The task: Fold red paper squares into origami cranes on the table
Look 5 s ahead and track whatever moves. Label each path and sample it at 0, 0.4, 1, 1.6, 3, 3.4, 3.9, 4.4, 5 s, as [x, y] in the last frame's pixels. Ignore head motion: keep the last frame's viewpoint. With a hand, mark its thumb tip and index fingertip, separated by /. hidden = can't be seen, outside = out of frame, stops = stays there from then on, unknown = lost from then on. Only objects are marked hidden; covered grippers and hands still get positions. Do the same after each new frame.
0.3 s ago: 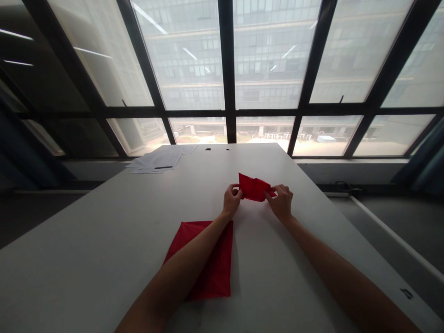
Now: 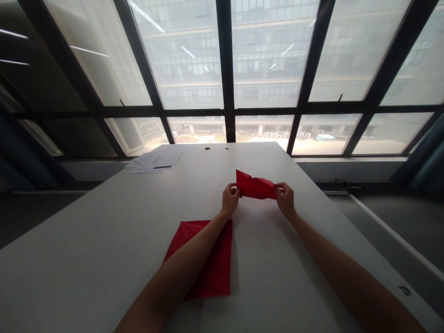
red paper square: [255, 188] [264, 187] [264, 194] [263, 190] [271, 184] [280, 170] [266, 217] stops
left hand: [241, 188]/[240, 186] [245, 189]/[242, 186] [247, 191]/[247, 187] [244, 187]/[241, 184] [248, 191]/[245, 185] [241, 186]/[237, 180] [220, 195]/[224, 191] [260, 217]/[261, 204] unknown
right hand: [276, 187]/[274, 189] [282, 187]/[280, 188] [276, 187]/[279, 182] [279, 185]/[282, 180] [288, 179]/[285, 176] [292, 170]/[288, 172] [265, 242]/[256, 231] [257, 205]/[252, 198] [277, 197]/[283, 188]

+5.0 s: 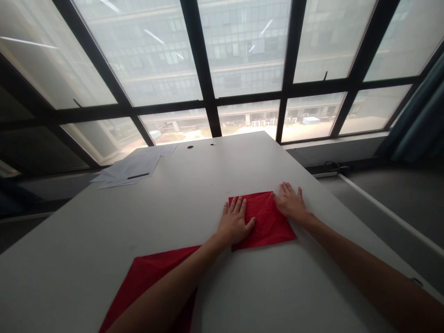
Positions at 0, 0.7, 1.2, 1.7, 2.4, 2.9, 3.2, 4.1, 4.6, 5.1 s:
red paper square: [259, 219] [257, 216] [255, 215] [256, 215] [257, 214] [260, 211] [261, 209] [260, 213] [263, 222] [261, 212]
right hand: [271, 193]/[277, 183] [254, 208]/[257, 193] [255, 207]/[260, 193] [262, 199]/[258, 187] [266, 197]/[262, 185] [260, 203]/[261, 192] [261, 202]/[264, 191] [261, 203]/[259, 192] [262, 209]/[253, 195] [264, 203]/[264, 192]

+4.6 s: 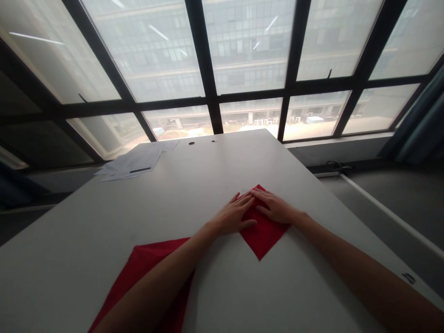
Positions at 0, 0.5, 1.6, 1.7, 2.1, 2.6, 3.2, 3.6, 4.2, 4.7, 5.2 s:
red paper square: [260, 217] [260, 207] [258, 206] [258, 206] [256, 205] [251, 199] stops
left hand: [257, 222]/[259, 196] [250, 206]/[247, 191] [252, 212]/[246, 192] [249, 210]/[241, 191] [247, 201]/[245, 186] [245, 202]/[242, 184] [245, 202]/[240, 184] [237, 189]/[230, 179] [244, 199]/[241, 183] stops
right hand: [260, 204]/[252, 190] [262, 199]/[263, 188] [262, 198]/[260, 186] [261, 199]/[261, 187] [259, 199]/[260, 186] [258, 180]/[259, 170] [255, 182]/[254, 172] [249, 190]/[251, 178] [255, 187]/[258, 177] [247, 195]/[242, 183] [260, 179]/[258, 170]

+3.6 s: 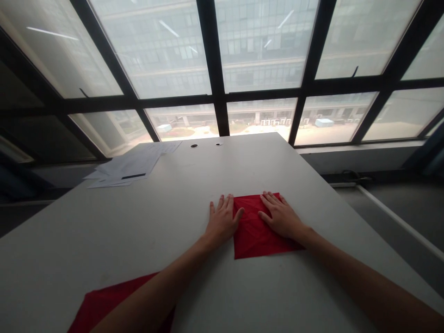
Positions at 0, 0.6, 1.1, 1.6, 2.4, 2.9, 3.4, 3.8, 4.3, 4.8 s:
left hand: [243, 209]/[235, 195] [252, 225]/[248, 202] [252, 226]/[249, 202] [253, 228]/[249, 202] [252, 229]/[249, 203] [253, 230]/[250, 203] [253, 230]/[251, 203] [253, 227]/[249, 201] [259, 237]/[257, 207] [259, 236]/[258, 207]
right hand: [259, 212]/[260, 195] [266, 207]/[268, 193] [256, 220]/[250, 202] [272, 199]/[270, 186] [256, 217]/[249, 202] [270, 202]/[270, 191] [255, 224]/[248, 204] [268, 207]/[267, 194] [260, 215]/[253, 197] [278, 197]/[275, 187]

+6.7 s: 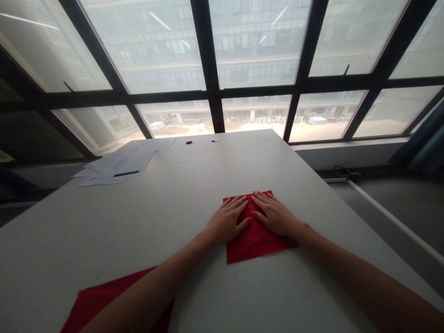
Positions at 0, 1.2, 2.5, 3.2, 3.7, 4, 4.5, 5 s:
right hand: [254, 213]/[250, 196] [253, 212]/[250, 196] [253, 210]/[251, 194] [271, 196]/[272, 187] [257, 211]/[252, 195] [268, 198]/[268, 187] [257, 212]/[251, 197] [259, 215]/[252, 200]

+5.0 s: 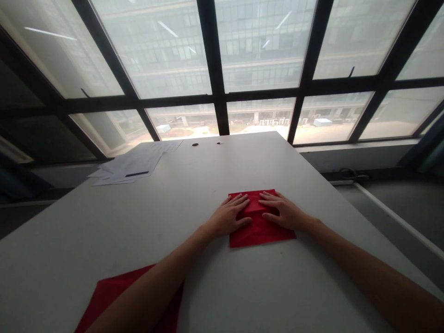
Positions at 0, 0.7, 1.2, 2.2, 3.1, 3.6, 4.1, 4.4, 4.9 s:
left hand: [252, 220]/[253, 199] [245, 209]/[251, 205] [242, 206]/[249, 204] [243, 205]/[237, 214] [244, 209]/[246, 202] [243, 207]/[244, 202] [242, 205]/[244, 203] [241, 204]/[243, 204] [240, 202]/[242, 202]
right hand: [263, 215]/[257, 200] [268, 205]/[260, 203] [269, 203]/[264, 203] [271, 197]/[271, 196] [267, 207]/[260, 199] [266, 208]/[260, 200] [266, 208]/[260, 200] [267, 205]/[260, 202] [268, 204]/[263, 206]

